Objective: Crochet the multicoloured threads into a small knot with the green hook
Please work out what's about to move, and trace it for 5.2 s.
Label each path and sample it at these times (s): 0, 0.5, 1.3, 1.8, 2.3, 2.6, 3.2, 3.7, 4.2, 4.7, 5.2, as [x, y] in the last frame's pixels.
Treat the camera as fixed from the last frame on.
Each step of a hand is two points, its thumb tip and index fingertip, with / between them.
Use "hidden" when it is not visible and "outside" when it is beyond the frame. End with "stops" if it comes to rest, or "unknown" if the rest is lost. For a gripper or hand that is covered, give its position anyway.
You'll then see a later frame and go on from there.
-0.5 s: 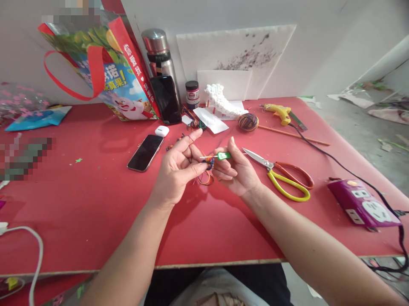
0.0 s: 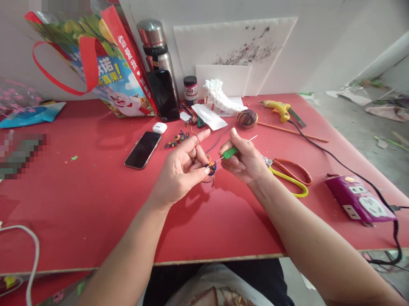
green-handled crochet hook: [231, 152] [236, 149] [236, 149] [217, 170] [211, 178] [220, 174] [233, 165] [235, 163] [243, 150] [242, 148] [235, 151]
small multicoloured crocheted thread knot: [212, 167] [210, 165] [206, 161] [195, 158] [197, 155] [198, 156] [202, 160] [204, 160] [204, 161] [207, 164] [209, 162]
left hand: [212, 169]/[214, 133] [213, 169]/[214, 133] [212, 161]/[207, 133] [196, 156]/[194, 138] [205, 153]/[193, 126] [204, 155]/[196, 124] [207, 161]/[206, 129] [207, 160]/[205, 128] [205, 161]/[212, 131] [206, 163]/[208, 127] [212, 160]/[207, 127]
right hand: [231, 120]/[221, 154] [240, 115]/[228, 152] [236, 119]/[229, 153] [203, 169]/[191, 158] [201, 167]/[189, 157] [205, 165]/[195, 161] [213, 159]/[208, 168] [216, 157]/[212, 168] [225, 146]/[224, 156] [231, 140]/[233, 150] [227, 143]/[223, 151]

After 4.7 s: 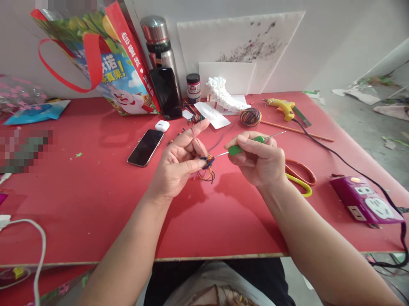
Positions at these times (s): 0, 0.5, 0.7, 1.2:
green-handled crochet hook: [245, 145] [238, 148] [234, 155] [230, 147]
small multicoloured crocheted thread knot: [209, 162] [212, 159] [208, 159] [207, 152]
left hand: [208, 160]/[211, 124] [214, 158]/[210, 124] [214, 155]/[207, 123] [205, 149]/[202, 123]
right hand: [234, 137]/[236, 148] [230, 140]/[226, 149] [226, 148]/[221, 152] [225, 141]/[217, 142]

